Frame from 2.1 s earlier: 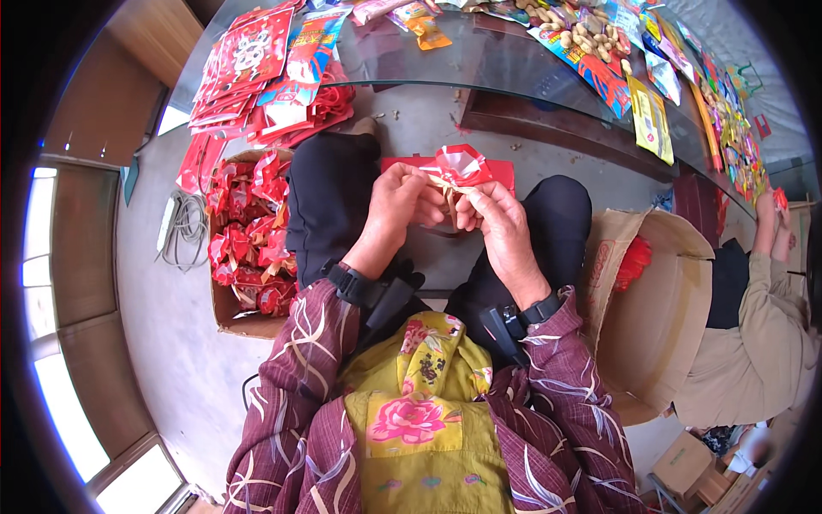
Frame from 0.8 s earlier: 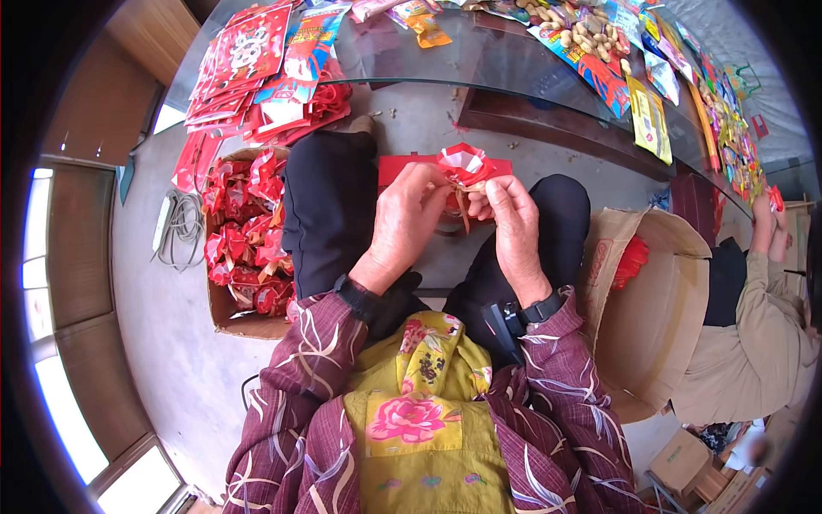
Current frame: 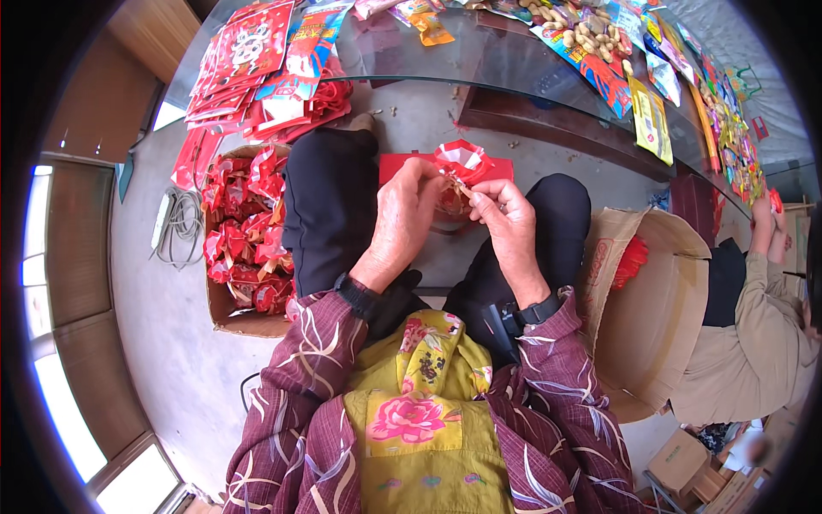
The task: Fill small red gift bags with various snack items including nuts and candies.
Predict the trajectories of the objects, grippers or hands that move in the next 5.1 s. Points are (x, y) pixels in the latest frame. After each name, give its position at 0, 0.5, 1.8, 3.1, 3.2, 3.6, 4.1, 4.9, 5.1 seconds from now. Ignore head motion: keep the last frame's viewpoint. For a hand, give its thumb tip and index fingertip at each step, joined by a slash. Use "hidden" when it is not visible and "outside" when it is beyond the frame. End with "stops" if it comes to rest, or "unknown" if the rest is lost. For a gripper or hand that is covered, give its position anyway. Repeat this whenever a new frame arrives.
right hand: (477, 193)/(473, 191) (474, 195)/(469, 192) (461, 200)/(459, 198) (469, 194)/(470, 193) (471, 193)/(470, 194) (482, 190)/(475, 194) (465, 203)/(462, 201) (451, 203)/(443, 215) (446, 212)/(444, 221)

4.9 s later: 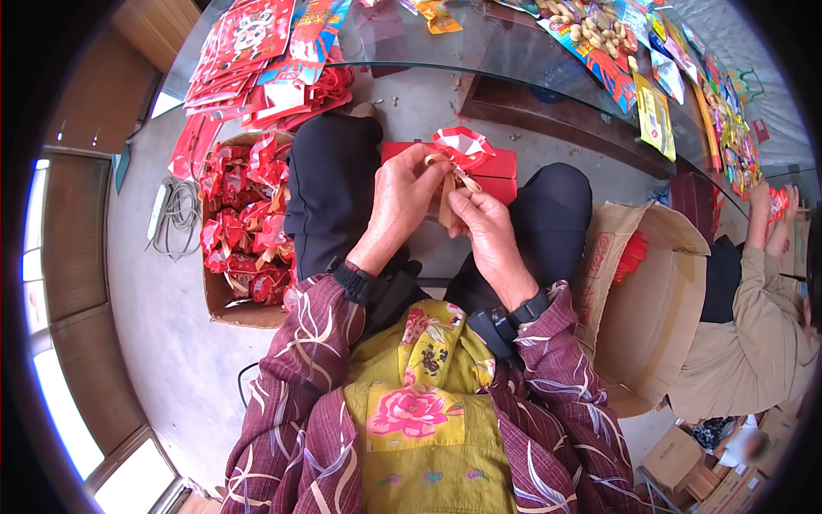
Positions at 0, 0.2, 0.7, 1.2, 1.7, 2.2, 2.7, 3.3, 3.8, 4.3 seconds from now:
right hand: (456, 192)/(446, 204) (450, 201)/(447, 210) (450, 214)/(451, 217) (475, 185)/(471, 187) (469, 188)/(466, 190) (463, 194)/(466, 185) (454, 193)/(456, 193) (470, 200)/(470, 197) (469, 191)/(460, 197) (485, 181)/(478, 182)

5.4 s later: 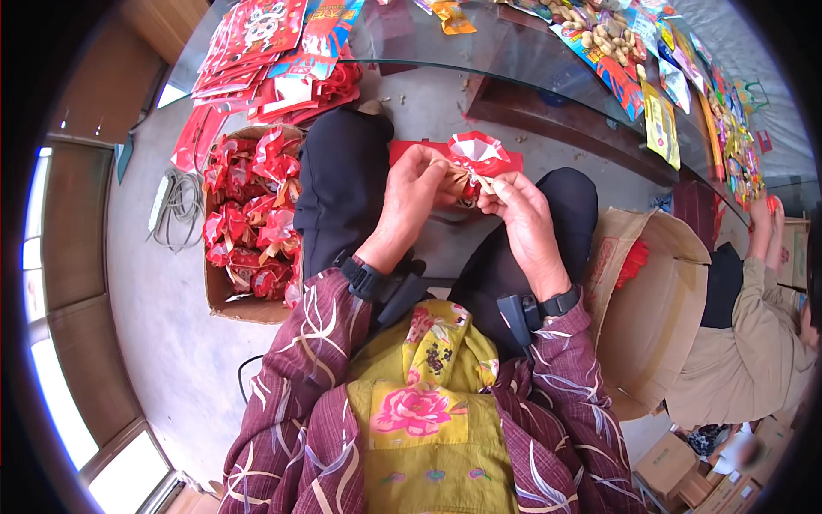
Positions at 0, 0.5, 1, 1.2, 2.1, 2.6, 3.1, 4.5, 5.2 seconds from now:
filled red gift bag with gold ribbon: (473, 166) (480, 175) (490, 173) (490, 174) (64, 316) (197, 257) (196, 249) (196, 249) hidden
left hand: (440, 161)/(442, 163) (457, 152)/(461, 139) (470, 175)/(476, 150) (478, 185)/(488, 149) (164, 277)/(166, 263) (233, 257)/(229, 252) (226, 273)/(228, 271) (223, 247)/(219, 237) (285, 63)/(281, 40)
right hand: (501, 183)/(489, 185) (492, 191)/(486, 198) (484, 205)/(484, 209) (528, 189)/(513, 201) (518, 170)/(506, 187) (513, 172)/(503, 188) (511, 175)/(500, 193) (499, 188)/(487, 203) (496, 189)/(486, 205)

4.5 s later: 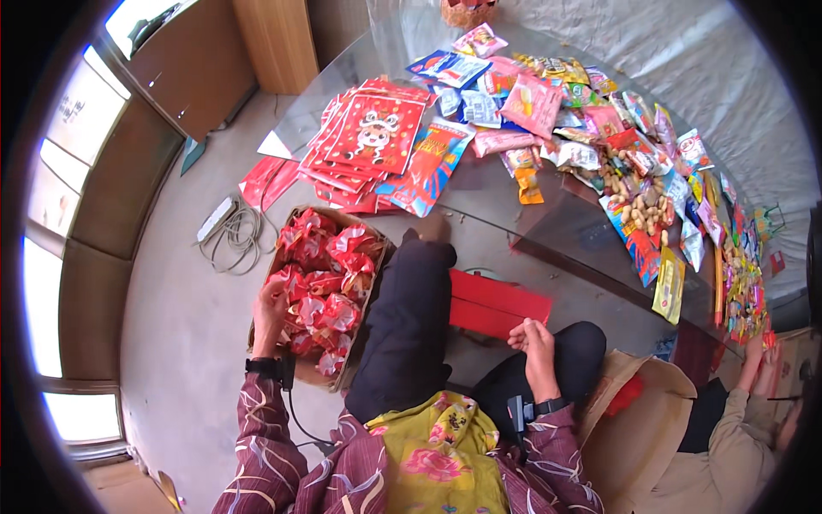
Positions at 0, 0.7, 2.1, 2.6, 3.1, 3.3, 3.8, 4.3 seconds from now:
red gift bag with lion print: (376, 132) (376, 132) (381, 123) (376, 116) (531, 282) (529, 295) (507, 294) (510, 297)
left hand: (283, 294)/(282, 284) (393, 171)/(395, 149) (401, 155)/(395, 151) (383, 135)/(382, 134) (492, 320)/(500, 318) (493, 332)/(499, 328) (511, 285)/(511, 289) (515, 294)/(513, 295)
right hand: (528, 319)/(515, 329) (525, 320)/(514, 331) (517, 322)/(507, 332) (511, 321)/(502, 332) (572, 300)/(549, 281) (570, 304)/(554, 286) (514, 312)/(509, 296) (516, 312)/(513, 297)

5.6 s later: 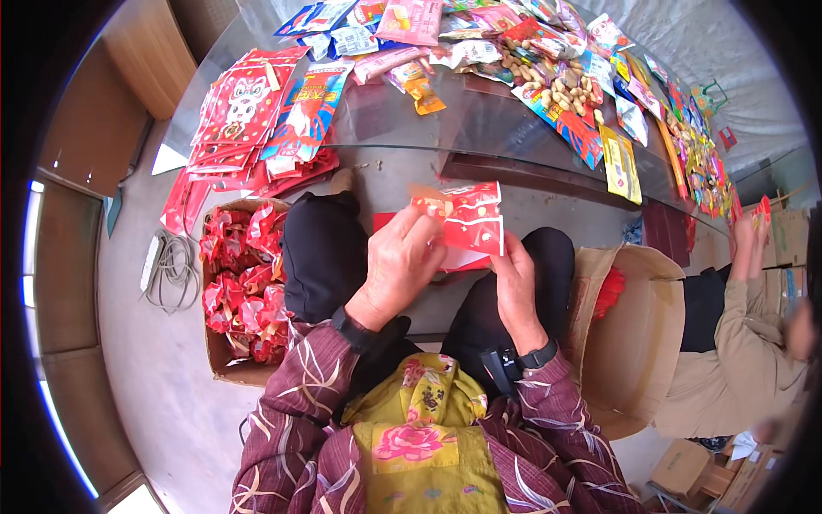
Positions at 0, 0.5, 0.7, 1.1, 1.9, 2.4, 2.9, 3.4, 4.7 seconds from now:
red gift bag with lion print: (460, 226) (473, 235) (471, 237) (445, 232) (459, 243) (465, 259) (465, 264) (453, 243) (472, 259)
yellow snack packet: (620, 164) (620, 164) (620, 164) (620, 164) (620, 164) (620, 164) (620, 164) (620, 164) (656, 175)
left hand: (437, 241)/(436, 230) (452, 245)/(448, 234) (464, 257)/(461, 246) (479, 276)/(476, 271) (444, 236)/(440, 223) (433, 258)/(439, 243) (422, 299)/(435, 289) (434, 274)/(422, 258) (458, 274)/(444, 256)
right hand: (492, 245)/(485, 228) (472, 274)/(466, 261) (473, 269)/(467, 253) (450, 267)/(450, 252) (488, 261)/(484, 245) (495, 245)/(504, 208) (484, 240)/(493, 208) (515, 216)/(520, 191) (659, 203)/(655, 194)

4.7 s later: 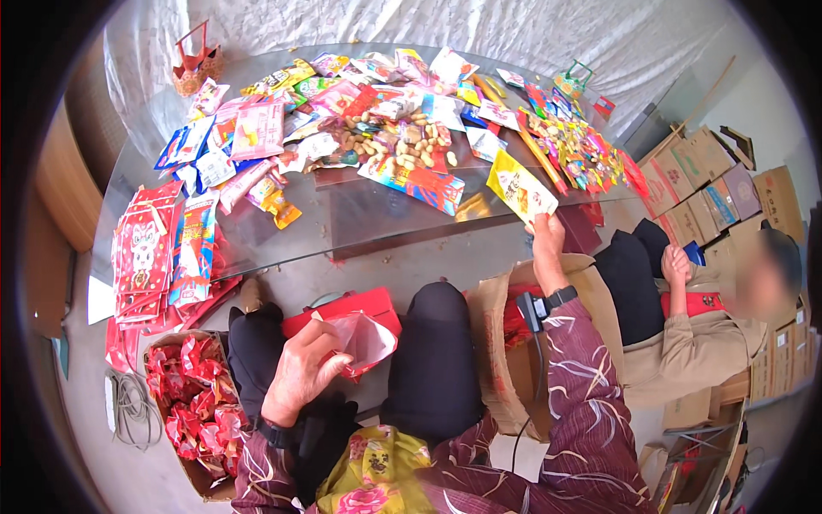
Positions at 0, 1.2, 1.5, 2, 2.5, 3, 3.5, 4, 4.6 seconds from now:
red gift bag with lion print: (361, 343) (343, 368) (341, 360) (346, 366) (335, 361) (326, 337) (331, 330) (318, 327) (324, 340)
yellow snack packet: (520, 188) (321, 333) (321, 325) (322, 337) (338, 313) (350, 321) (369, 336) (363, 322) (357, 339)
left hand: (353, 361)/(337, 349) (337, 351)/(333, 328) (324, 342)/(326, 321) (333, 346)/(330, 322) (323, 340)/(320, 332) (342, 359)/(332, 346) (343, 368)/(348, 359) (352, 375)/(355, 366) (354, 379)/(360, 367)
right hand: (533, 211)/(528, 204) (335, 336)/(330, 330) (341, 336)/(334, 304) (349, 306)/(351, 302) (366, 287)/(367, 273) (380, 284)/(377, 258) (380, 293)/(372, 266) (378, 289)/(371, 267) (355, 318)/(352, 300)

